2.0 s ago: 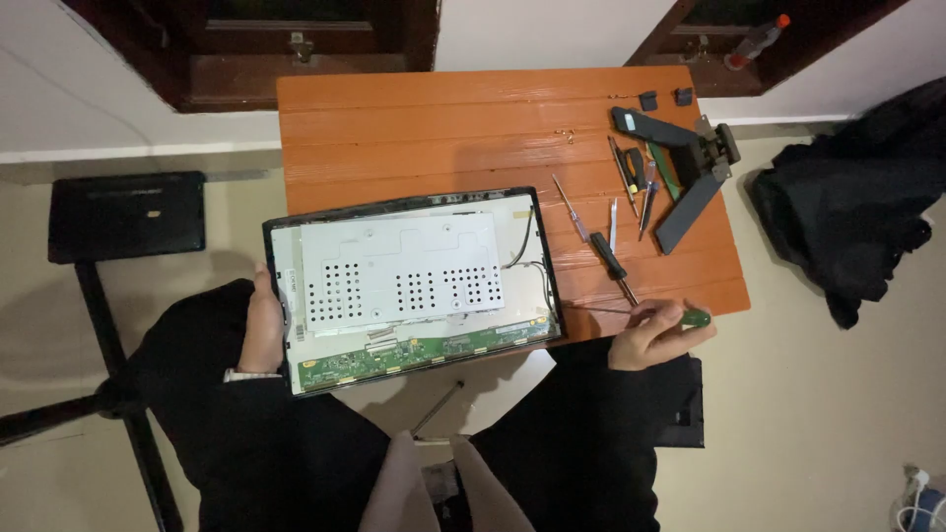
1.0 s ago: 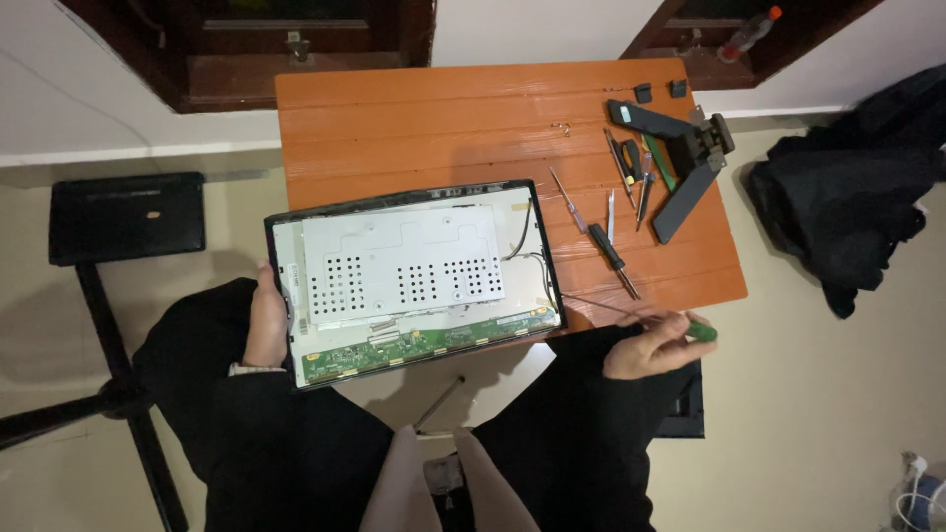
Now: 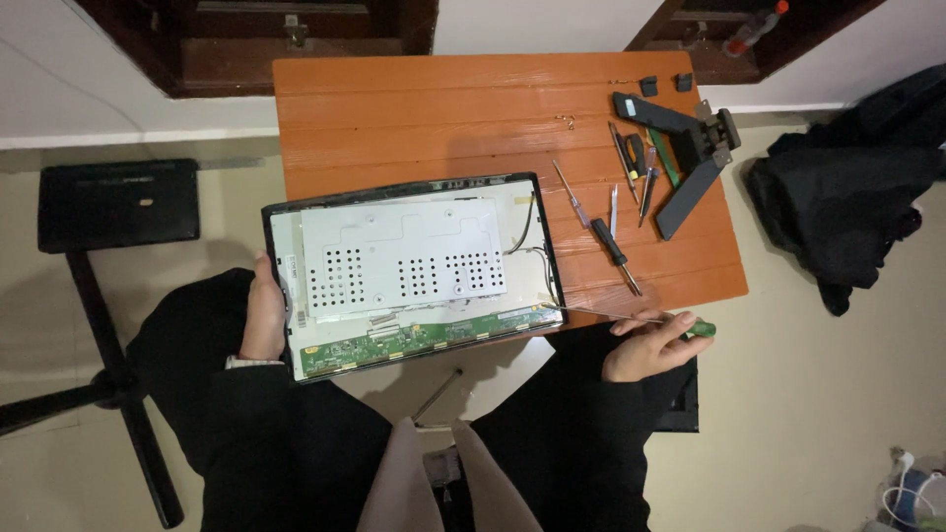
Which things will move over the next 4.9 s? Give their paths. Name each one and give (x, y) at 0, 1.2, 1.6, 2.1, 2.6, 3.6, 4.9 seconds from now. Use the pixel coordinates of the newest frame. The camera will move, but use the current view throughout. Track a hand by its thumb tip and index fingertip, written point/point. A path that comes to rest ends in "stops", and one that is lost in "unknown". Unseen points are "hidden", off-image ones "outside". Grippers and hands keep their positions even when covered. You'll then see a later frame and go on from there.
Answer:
green-handled screwdriver: (659, 322) (613, 305) (599, 296) (599, 296) (600, 292) (614, 295) (599, 299)
left hand: (270, 236)/(290, 254) (272, 237)/(291, 248) (269, 235)/(292, 247) (270, 234)/(293, 248) (268, 233)/(290, 247) (259, 228)/(280, 253) (265, 248)/(310, 256)
right hand: (691, 321)/(693, 315) (613, 292)/(626, 293) (604, 287)/(606, 274) (610, 293)/(599, 285) (616, 292)/(633, 270) (648, 285)/(644, 285) (649, 299)/(650, 290)

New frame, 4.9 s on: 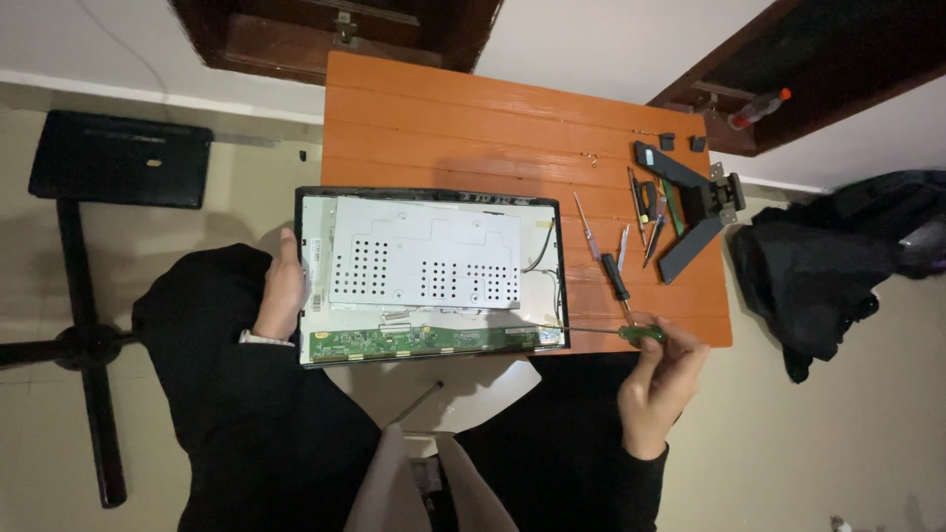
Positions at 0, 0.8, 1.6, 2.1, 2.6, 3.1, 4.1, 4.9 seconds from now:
left hand: (286, 232)/(324, 247) (285, 230)/(316, 239) (288, 231)/(326, 245) (300, 214)/(308, 237) (298, 216)/(306, 238) (292, 216)/(296, 239) (289, 232)/(261, 222) (533, 356)/(536, 334)
right hand: (657, 337)/(659, 330) (650, 340)/(645, 328) (652, 342)/(651, 326) (649, 333)/(648, 343) (640, 332)/(660, 329) (637, 329)/(661, 326) (651, 344)/(653, 325) (648, 357)/(648, 337)

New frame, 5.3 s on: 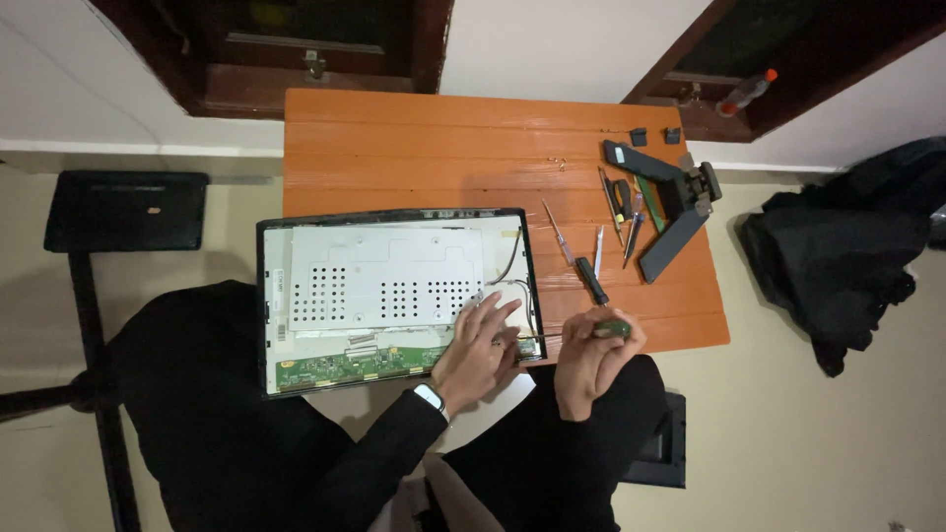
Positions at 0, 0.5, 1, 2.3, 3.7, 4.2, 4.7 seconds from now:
green-handled screwdriver: (582, 332) (580, 318) (572, 322) (579, 339) (601, 326) (613, 320) (658, 323)
right hand: (616, 340)/(615, 309) (613, 320)/(600, 291) (602, 321)/(589, 304) (558, 332)/(551, 331) (555, 329)/(546, 326) (558, 329)/(559, 321) (599, 318)/(605, 312)

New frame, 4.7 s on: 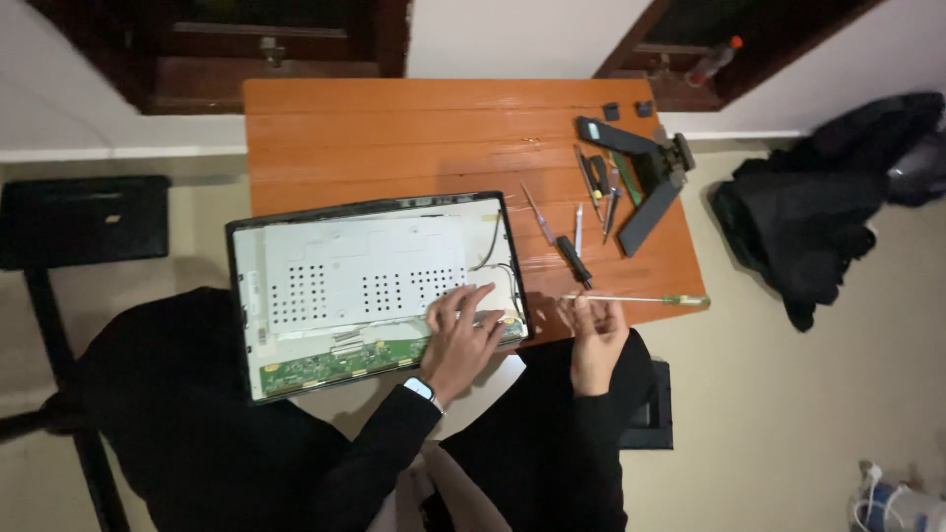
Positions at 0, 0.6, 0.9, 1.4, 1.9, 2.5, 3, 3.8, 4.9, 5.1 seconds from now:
green-handled screwdriver: (639, 299) (745, 308) (755, 317) (762, 314) (758, 298) (754, 297) (755, 293) (759, 315) (772, 297) (772, 294)
right hand: (581, 299)/(586, 292) (705, 281)/(709, 282) (709, 288)/(713, 289) (711, 289)/(714, 290) (710, 286)/(712, 285) (714, 287)/(711, 284) (710, 282)/(712, 280) (720, 290)/(719, 299) (729, 283)/(728, 285) (729, 283)/(729, 284)

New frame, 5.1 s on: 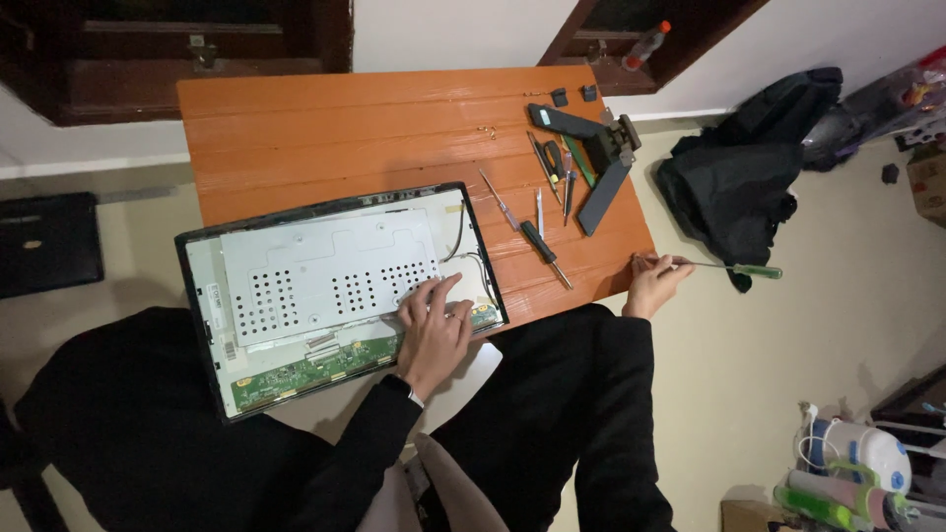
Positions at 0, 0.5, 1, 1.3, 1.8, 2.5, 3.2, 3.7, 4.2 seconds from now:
green-handled screwdriver: (714, 266) (717, 273) (716, 267) (716, 268) (718, 269) (728, 279) (672, 266) (552, 312) (453, 335)
opened LCD monitor panel: (343, 299) (343, 299) (343, 299) (343, 299) (343, 299) (343, 299) (343, 299) (343, 299) (325, 307)
left hand: (466, 313)/(467, 310) (467, 312)/(468, 312) (467, 315)/(469, 311) (468, 314)/(468, 310) (469, 313)/(468, 311) (467, 312)/(467, 310) (427, 319)/(448, 299) (134, 333)/(123, 311) (140, 315)/(154, 316)
right hand: (676, 259)/(676, 261) (677, 262)/(678, 261) (675, 256)/(677, 254) (675, 259)/(677, 255) (679, 259)/(678, 256) (692, 263)/(694, 259) (627, 250)/(628, 251) (498, 313)/(498, 313) (399, 352)/(398, 354)

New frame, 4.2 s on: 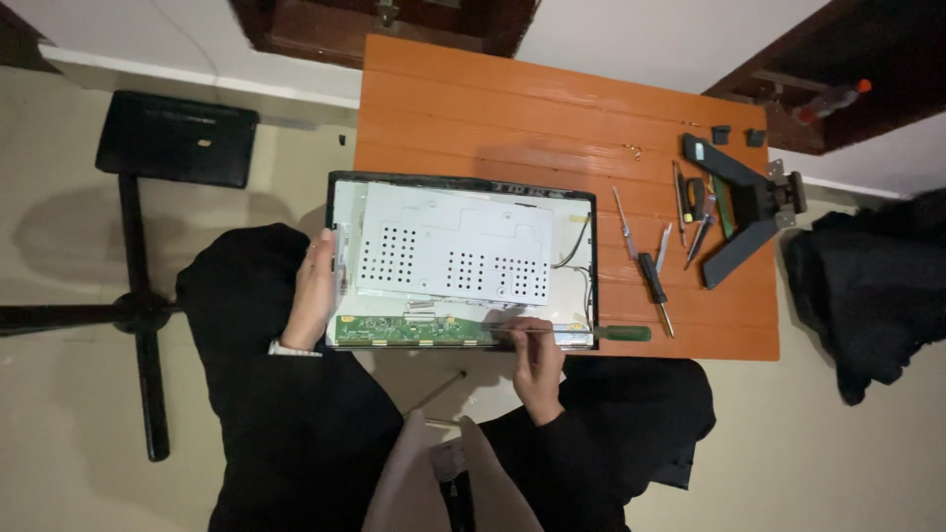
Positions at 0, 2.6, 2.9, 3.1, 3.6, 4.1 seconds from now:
green-handled screwdriver: (573, 331) hidden hidden hidden (546, 306) (539, 310)
left hand: (332, 221)/(328, 226) (330, 208)/(345, 217) (326, 215)/(348, 217) (312, 228)/(356, 228) (316, 218)/(342, 224) (321, 221)/(341, 228)

